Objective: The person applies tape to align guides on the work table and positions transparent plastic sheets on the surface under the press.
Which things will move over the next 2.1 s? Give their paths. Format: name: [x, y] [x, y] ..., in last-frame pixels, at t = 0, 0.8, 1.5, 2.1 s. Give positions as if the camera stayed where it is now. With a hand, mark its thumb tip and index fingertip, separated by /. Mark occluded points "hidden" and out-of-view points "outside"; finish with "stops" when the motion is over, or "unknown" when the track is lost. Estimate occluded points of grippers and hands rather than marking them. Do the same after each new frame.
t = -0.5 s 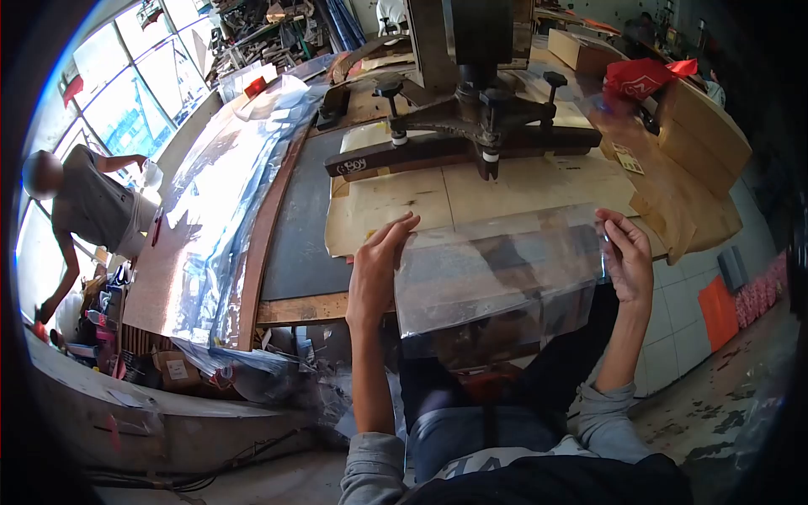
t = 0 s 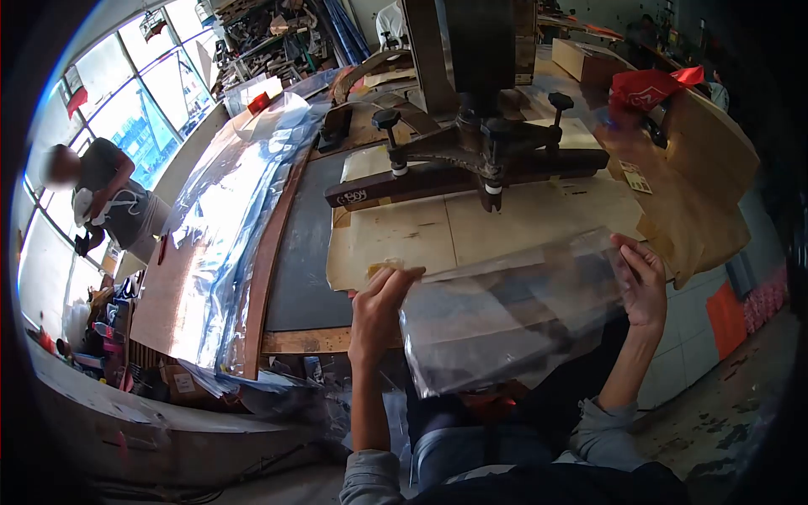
transparent plastic sheet: [511, 313] [513, 352] [490, 333] [521, 328]
left hand: [409, 289]/[416, 267] [423, 348]/[429, 332] [428, 357]/[425, 330] [442, 344]/[426, 323]
right hand: [624, 245]/[612, 237] [533, 245]/[528, 213] [543, 271]/[531, 246] [557, 294]/[565, 254]

